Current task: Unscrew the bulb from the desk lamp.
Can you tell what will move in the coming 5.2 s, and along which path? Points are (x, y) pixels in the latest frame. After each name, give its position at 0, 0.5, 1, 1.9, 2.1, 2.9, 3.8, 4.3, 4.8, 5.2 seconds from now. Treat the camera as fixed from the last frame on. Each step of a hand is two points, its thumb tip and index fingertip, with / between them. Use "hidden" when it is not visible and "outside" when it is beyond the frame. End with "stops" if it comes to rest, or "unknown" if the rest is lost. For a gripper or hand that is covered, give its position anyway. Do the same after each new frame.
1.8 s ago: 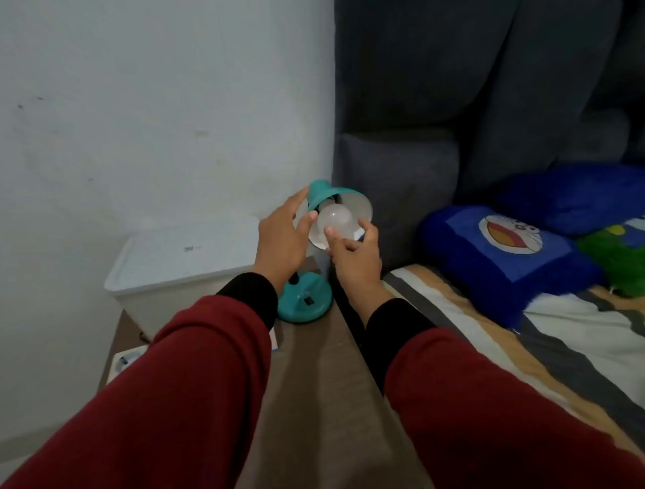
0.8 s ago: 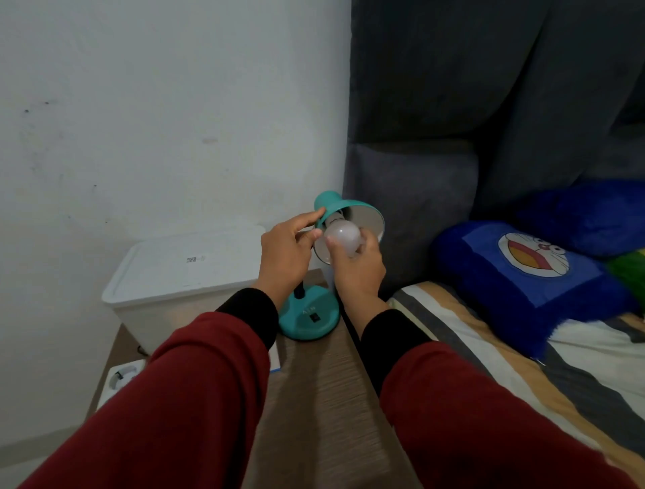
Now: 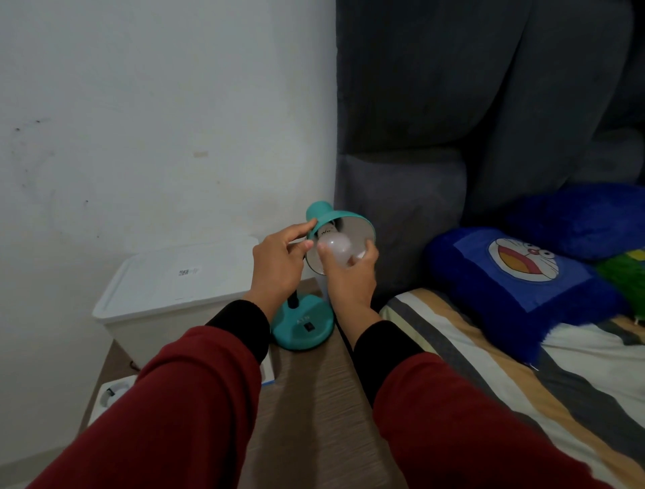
white light bulb: (335, 245) (338, 243) (336, 245) (339, 244) (335, 246) (339, 244) (337, 255) (343, 273) (325, 344) (305, 387)
blue and white bulb box: (267, 370) (267, 370) (267, 370) (267, 370) (267, 370) (267, 370) (267, 370) (267, 370) (267, 370) (243, 361)
left hand: (308, 239)/(313, 218) (308, 239)/(313, 217) (308, 239)/(313, 217) (309, 238)/(314, 216) (309, 237)/(314, 216) (310, 240)/(315, 219) (309, 241)/(313, 216) (274, 296)/(265, 279) (231, 354)/(236, 332) (234, 348)/(239, 332)
right hand: (316, 245)/(356, 237) (319, 247)/(358, 230) (319, 249)/(350, 230) (325, 248)/(353, 229) (323, 245)/(355, 234) (322, 253)/(346, 222) (321, 265)/(353, 237) (326, 286)/(348, 256) (316, 363)/(326, 322) (307, 405)/(303, 364)

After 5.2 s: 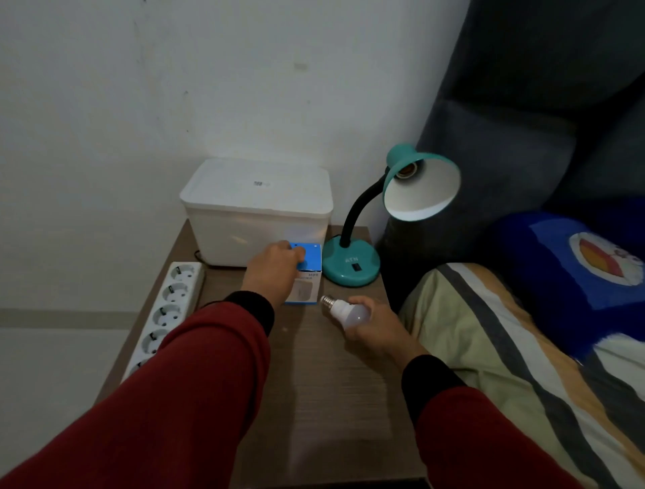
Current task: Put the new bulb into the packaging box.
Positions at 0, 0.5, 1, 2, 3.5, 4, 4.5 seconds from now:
white light bulb: hidden hidden hidden (297, 257) (303, 250) (335, 239) (346, 231)
left hand: (293, 262)/(299, 250) (295, 269)/(295, 256) (299, 269)/(286, 247) (303, 265)/(287, 212) (304, 270)/(290, 214) (302, 272)/(294, 218) (293, 254)/(294, 248)
right hand: (347, 329)/(349, 296) (329, 320)/(335, 286) (318, 274)/(323, 253) (322, 252)/(315, 226) (295, 256)/(311, 223) (338, 229)/(335, 217) (345, 217)/(355, 212)

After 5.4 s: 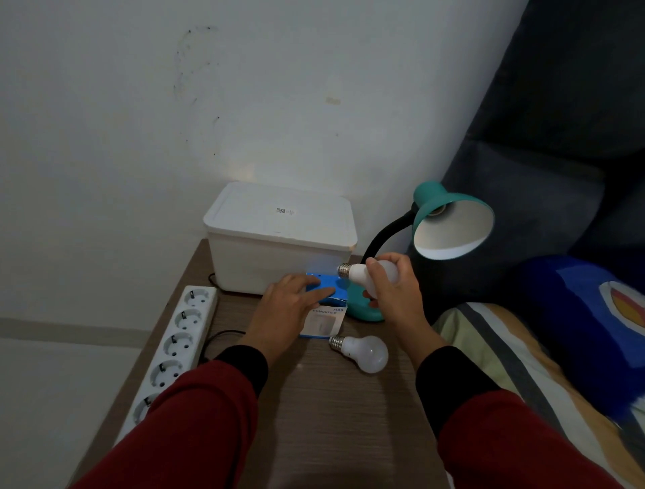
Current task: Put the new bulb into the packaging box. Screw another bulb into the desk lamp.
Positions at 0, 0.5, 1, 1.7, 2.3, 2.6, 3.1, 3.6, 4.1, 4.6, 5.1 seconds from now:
white light bulb: (371, 274) (370, 276) (421, 255) (456, 234) (444, 228) (446, 225) (453, 230) (448, 227) stops
left hand: (312, 310)/(329, 285) (307, 309)/(332, 285) (349, 248)/(351, 240) (430, 207)/(448, 188) (417, 205)/(437, 189) (423, 206)/(442, 190) (428, 207)/(447, 191) stops
right hand: (369, 258)/(377, 255) (366, 260)/(373, 256) (409, 259)/(424, 237) (435, 234)/(465, 219) (440, 215)/(456, 222) (439, 214)/(442, 227) (437, 223)/(467, 228) (449, 221)/(452, 239) (433, 229)/(462, 230) (433, 222)/(464, 229) (442, 221)/(462, 231)

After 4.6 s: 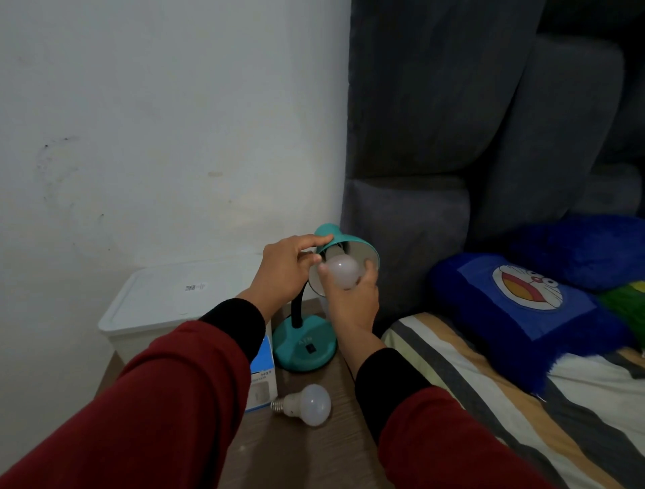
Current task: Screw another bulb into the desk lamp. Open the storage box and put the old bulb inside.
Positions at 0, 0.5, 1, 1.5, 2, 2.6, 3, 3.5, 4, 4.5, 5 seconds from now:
white storage box lid: (187, 289) (187, 289) (187, 289) (187, 289) (187, 289) (187, 289) (187, 289) (187, 289) (187, 288) (187, 285) (178, 270)
left hand: (316, 255)/(330, 235) (316, 255)/(329, 235) (317, 256)/(330, 236) (317, 255)/(331, 235) (318, 255)/(331, 234) (226, 298)/(213, 288) (78, 299)/(64, 282) (119, 307)/(96, 278) (160, 313)/(125, 284) (162, 318)/(121, 283) (149, 303)/(102, 265)
right hand: (324, 265)/(359, 260) (331, 261)/(358, 262) (328, 267)/(353, 255) (326, 265)/(356, 244) (326, 271)/(365, 255) (325, 307)/(346, 271) (240, 289)/(273, 272) (216, 299)/(230, 258) (217, 300)/(252, 270) (217, 306)/(250, 271) (216, 282)/(250, 253)

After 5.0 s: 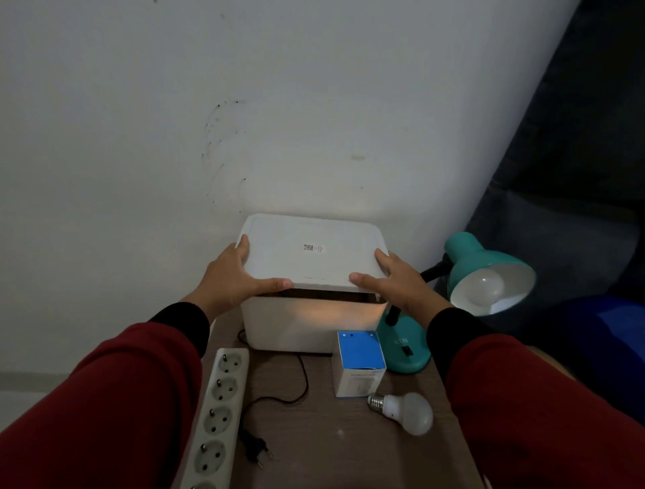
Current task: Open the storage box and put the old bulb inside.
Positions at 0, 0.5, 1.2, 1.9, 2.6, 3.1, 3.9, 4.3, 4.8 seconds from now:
white light bulb: (405, 411) (405, 411) (405, 411) (405, 411) (399, 409) (413, 394) (346, 264) (328, 279) (332, 280)
white storage box lid: (312, 250) (324, 354) outside stops
left hand: (291, 279)/(245, 230) (295, 429)/(228, 330) outside outside (288, 412)/(256, 381) (285, 407)/(264, 378) (286, 273)/(271, 257) (281, 282)/(270, 279) (291, 281)/(276, 265)
right hand: (350, 272)/(377, 246) (381, 403)/(411, 346) outside outside (395, 441)/(401, 385) (419, 423)/(418, 372) (346, 278)/(347, 251) (330, 293)/(329, 268) (343, 282)/(349, 263)

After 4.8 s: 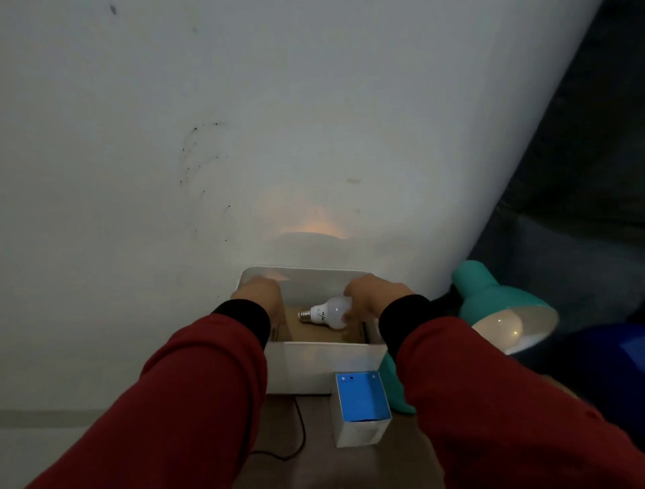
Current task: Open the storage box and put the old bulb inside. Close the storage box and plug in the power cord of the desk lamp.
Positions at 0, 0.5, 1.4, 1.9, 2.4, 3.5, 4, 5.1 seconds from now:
white storage box lid: outside outside outside outside (338, 429) (312, 295) stops
left hand: (284, 318)/(267, 298) (265, 325)/(234, 292) outside outside outside/(233, 427) (265, 310)/(242, 296) (261, 308)/(246, 316) (259, 305)/(241, 302)
right hand: (342, 317)/(347, 293) (406, 346)/(420, 322) outside outside outside/(431, 431) (344, 314)/(374, 298) (349, 311)/(373, 309) (348, 311)/(368, 301)

